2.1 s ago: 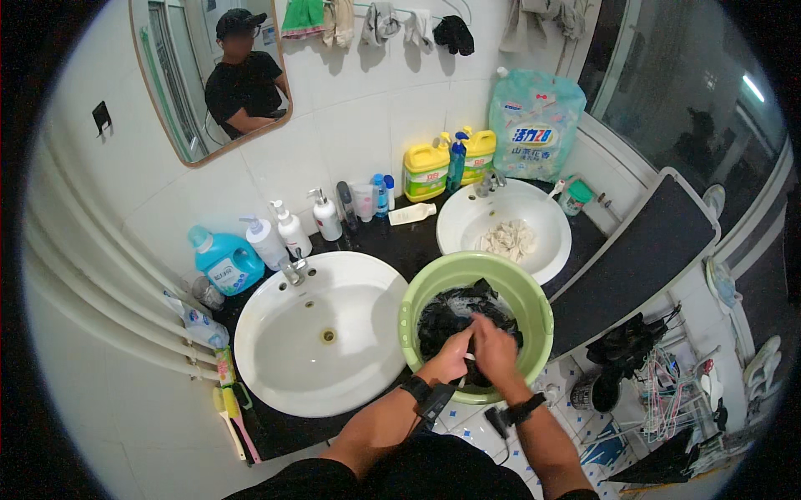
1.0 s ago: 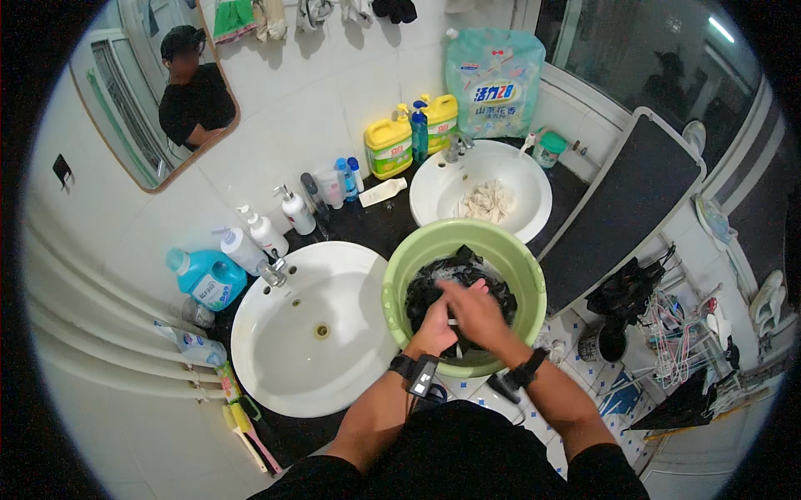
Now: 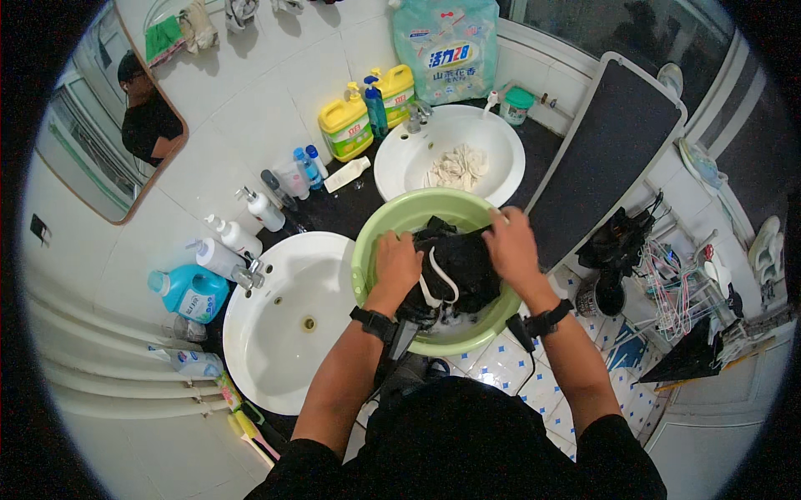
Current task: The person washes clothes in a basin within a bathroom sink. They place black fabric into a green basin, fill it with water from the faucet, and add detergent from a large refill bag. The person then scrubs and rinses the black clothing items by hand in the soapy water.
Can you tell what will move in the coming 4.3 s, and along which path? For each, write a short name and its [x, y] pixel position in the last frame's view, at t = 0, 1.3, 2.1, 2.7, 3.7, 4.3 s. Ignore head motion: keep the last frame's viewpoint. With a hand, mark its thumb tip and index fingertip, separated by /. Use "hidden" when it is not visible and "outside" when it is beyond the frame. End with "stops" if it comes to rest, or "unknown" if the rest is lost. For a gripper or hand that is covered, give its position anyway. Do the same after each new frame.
black shorts with white drawstring: [451, 269] [440, 282] [451, 284] [440, 277] [425, 278] [433, 268]
left hand: [420, 254]/[409, 241] [412, 283]/[405, 257] [435, 282]/[439, 261] [412, 292]/[400, 281] [405, 285]/[400, 270] [410, 269]/[429, 270]
right hand: [486, 235]/[491, 214] [441, 262]/[447, 253] [456, 230]/[441, 244] [506, 232]/[469, 249] [435, 287]/[437, 273] [417, 262]/[429, 276]

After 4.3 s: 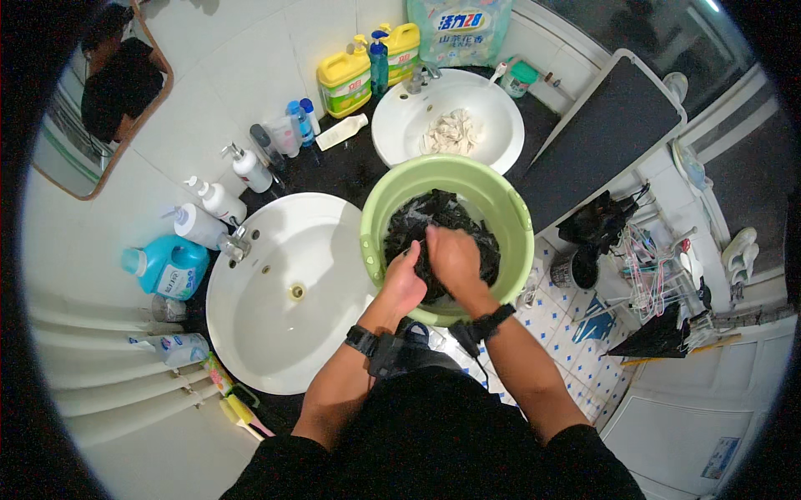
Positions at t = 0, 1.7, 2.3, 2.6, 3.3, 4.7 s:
left hand: [415, 237]/[432, 239] [409, 237]/[431, 232] [395, 237]/[416, 229] [406, 239]/[430, 235] [365, 190]/[384, 197] [365, 199]/[377, 207]
right hand: [424, 231]/[434, 245] [417, 244]/[425, 247] [398, 254]/[405, 261] [416, 249]/[423, 247] [458, 237]/[461, 222] [405, 259]/[410, 259]

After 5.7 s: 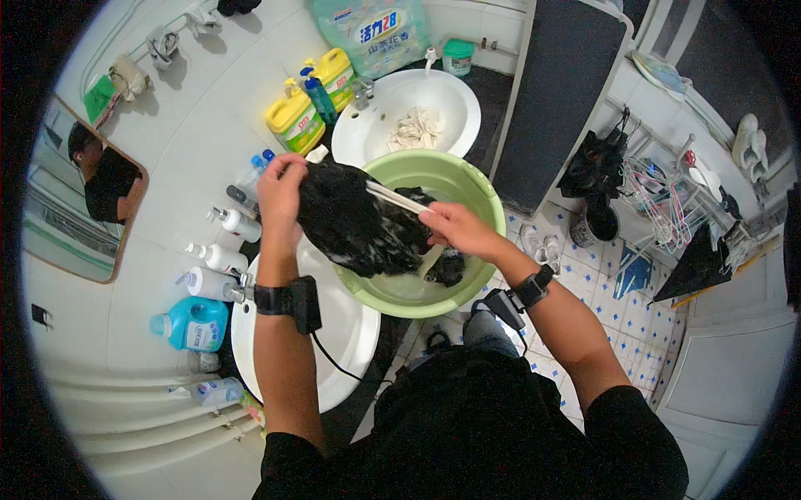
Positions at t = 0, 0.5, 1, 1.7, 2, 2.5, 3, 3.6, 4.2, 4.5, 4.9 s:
black shorts with white drawstring: [373, 225] [410, 228] [408, 220] [415, 231] [413, 228] [415, 233] [418, 225] [404, 233] [411, 234] [416, 240] [422, 234]
left hand: [303, 164]/[305, 158] [379, 175]/[380, 175] [429, 262]/[434, 244] [428, 295]/[420, 293] [427, 284]/[423, 278] [422, 226]/[421, 226] [417, 226]/[405, 231] [369, 175]/[380, 185] [397, 202]/[388, 184] [413, 203]/[400, 191] [420, 197]/[412, 186]
right hand: [421, 212]/[429, 229] [426, 262]/[422, 274] [457, 287]/[455, 285] [454, 292]/[454, 290] [451, 288]/[449, 287] [442, 191]/[439, 202] [443, 137]/[442, 160] [404, 199]/[400, 197] [413, 177]/[403, 186] [423, 177]/[414, 186] [428, 169]/[420, 182]

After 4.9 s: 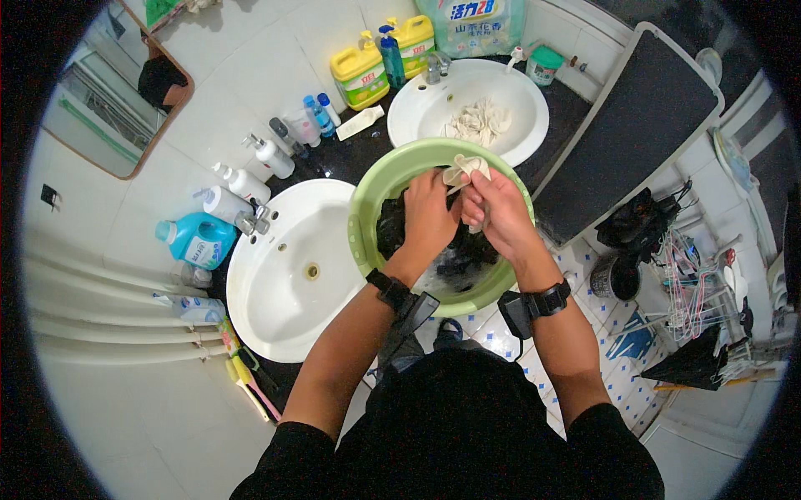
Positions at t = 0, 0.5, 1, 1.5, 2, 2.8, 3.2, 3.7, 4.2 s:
black shorts with white drawstring: [444, 231] [442, 232] [440, 235] [437, 227] [439, 224] [428, 223] [429, 225] [423, 224] [418, 222]
left hand: [456, 192]/[452, 179] [427, 169]/[442, 174] [434, 180]/[448, 177] [416, 172]/[426, 187] [421, 164]/[421, 186] [428, 183]/[449, 172] [424, 185]/[442, 184] [442, 192]/[464, 186] [441, 202]/[467, 191]
right hand: [473, 170]/[460, 179] [462, 196]/[453, 204] [450, 150]/[443, 172] [451, 180]/[453, 187] [425, 201]/[428, 201] [458, 216]/[459, 208] [458, 224]/[463, 215] [442, 206]/[444, 205] [439, 205]/[438, 178]

